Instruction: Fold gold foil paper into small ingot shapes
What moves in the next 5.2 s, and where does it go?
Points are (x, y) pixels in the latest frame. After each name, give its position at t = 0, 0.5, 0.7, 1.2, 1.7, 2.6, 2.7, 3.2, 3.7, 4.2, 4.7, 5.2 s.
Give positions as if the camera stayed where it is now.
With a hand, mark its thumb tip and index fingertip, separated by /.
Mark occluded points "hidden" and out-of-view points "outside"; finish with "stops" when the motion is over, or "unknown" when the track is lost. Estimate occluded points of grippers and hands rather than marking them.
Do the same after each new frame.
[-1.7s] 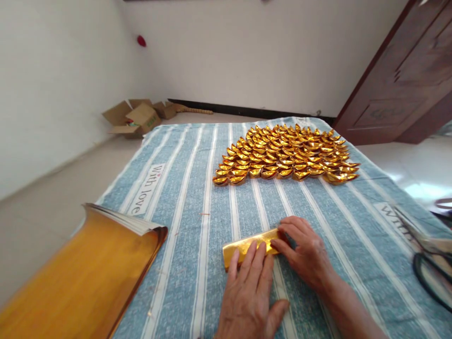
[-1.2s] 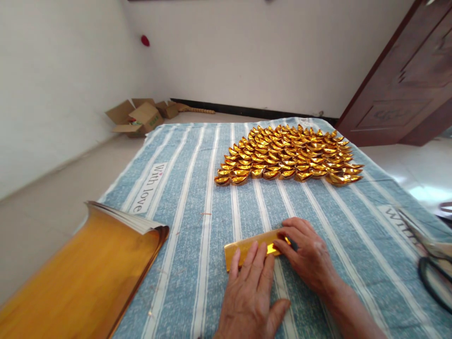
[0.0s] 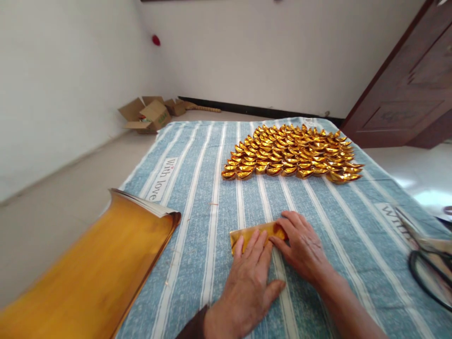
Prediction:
small folded gold foil paper: (258, 234) (258, 235) (259, 235) (262, 236) (255, 243) (253, 248) (252, 248) (255, 242) (256, 240) (254, 237) (257, 237) (255, 233)
left hand: (279, 282)/(274, 242) (273, 279)/(274, 244) (274, 280)/(275, 246) (272, 282)/(273, 250) (273, 291)/(275, 257) (239, 285)/(237, 268) (238, 285)/(236, 268) (229, 280)/(232, 270) (228, 266)/(231, 268) (229, 254)/(234, 228) (234, 252)/(242, 240) (246, 242)/(245, 238)
right hand: (274, 236)/(275, 227) (271, 237)/(276, 228) (273, 237)/(277, 225) (294, 225)/(291, 217) (269, 245)/(271, 246) (271, 249)/(270, 245) (272, 250)/(270, 245) (279, 242)/(280, 245) (282, 239)/(282, 241) (282, 239)/(280, 239) (282, 238)/(279, 234) (282, 234)/(278, 230)

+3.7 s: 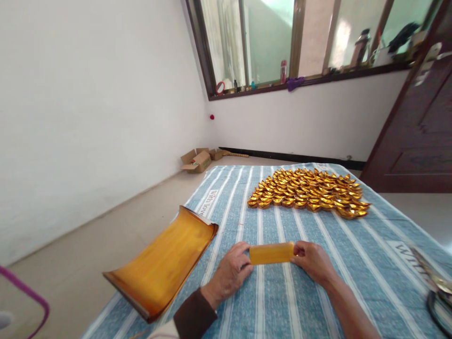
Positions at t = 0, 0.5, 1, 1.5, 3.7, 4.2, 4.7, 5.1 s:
small folded gold foil paper: (272, 253) (271, 250) (273, 250) (271, 247) (278, 246) stops
left hand: (250, 268)/(251, 270) (250, 261)/(255, 241) (254, 256)/(261, 250) (263, 249)/(263, 248) unknown
right hand: (295, 258)/(295, 260) (295, 257)/(293, 256) (295, 257)/(292, 253) (294, 252)/(292, 250) (289, 237)/(291, 245) stops

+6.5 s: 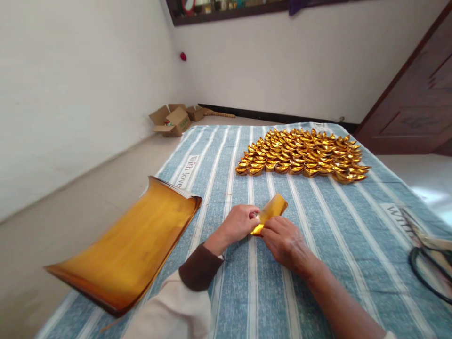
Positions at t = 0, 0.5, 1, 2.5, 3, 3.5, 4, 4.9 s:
left hand: (258, 223)/(262, 223) (250, 231)/(259, 234) (251, 235)/(255, 235) (252, 236)/(254, 239) (252, 232)/(250, 238) (252, 232)/(247, 238) (276, 269)/(268, 245) (280, 274)/(265, 240)
right hand: (260, 234)/(262, 239) (262, 236)/(258, 241) (262, 231)/(259, 238) (264, 228)/(265, 239) (265, 226)/(265, 236) stops

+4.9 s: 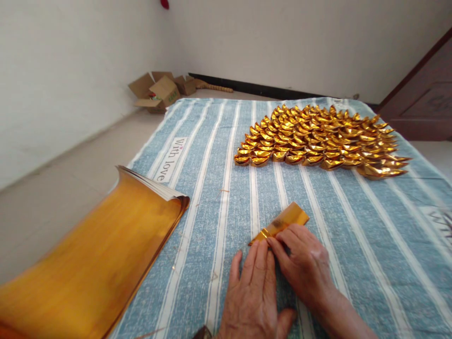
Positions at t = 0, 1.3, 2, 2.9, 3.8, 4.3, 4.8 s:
left hand: (294, 304)/(274, 255) (287, 302)/(277, 254) (281, 301)/(279, 257) (291, 299)/(276, 249) (296, 301)/(279, 251) (295, 301)/(279, 253) (291, 296)/(280, 249)
right hand: (276, 236)/(277, 251) (276, 236)/(278, 252) (276, 236)/(279, 252) (276, 235)/(281, 248) (284, 238)/(290, 247) (281, 237)/(288, 246) (281, 244)/(281, 250)

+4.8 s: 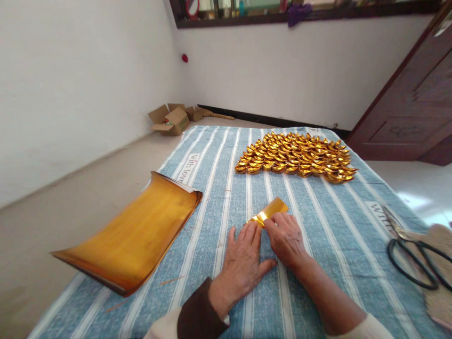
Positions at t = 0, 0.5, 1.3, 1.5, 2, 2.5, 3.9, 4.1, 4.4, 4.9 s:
small folded gold foil paper: (268, 214) (268, 216) (267, 215) (268, 214) (270, 213) (270, 217) (263, 222) (262, 219) (263, 217) (262, 214)
left hand: (273, 259)/(266, 228) (273, 261)/(262, 228) (253, 247)/(245, 226) (258, 248)/(260, 230) (261, 243)/(260, 229) (258, 223)/(258, 220) (266, 207)/(268, 212) (265, 203)/(266, 207) (263, 235)/(267, 225) (257, 233)/(262, 225)
right hand: (266, 224)/(267, 230) (265, 235)/(263, 237) (266, 234)/(263, 237) (265, 234)/(260, 235) (269, 230)/(263, 233) (286, 211)/(286, 205) (267, 215)/(264, 217) (272, 216)/(263, 216) (270, 221)/(263, 215) (267, 228)/(263, 215)

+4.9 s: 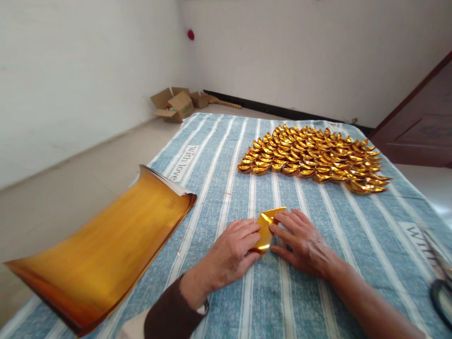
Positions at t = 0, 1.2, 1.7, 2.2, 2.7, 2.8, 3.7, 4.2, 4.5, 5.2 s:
left hand: (260, 254)/(267, 244) (249, 238)/(251, 244) (247, 231)/(247, 238) (278, 287)/(270, 253) (276, 287)/(270, 247) (276, 287)/(269, 246) (276, 288)/(268, 245) (277, 287)/(269, 244) (278, 288)/(269, 244) (271, 288)/(268, 246)
right hand: (272, 246)/(269, 229) (270, 237)/(270, 233) (269, 235)/(270, 233) (270, 235)/(270, 234) (271, 236)/(270, 234) (272, 237)/(269, 233) (272, 236)/(270, 235) (272, 237)/(270, 236) (273, 238)/(266, 230) (278, 249)/(263, 237)

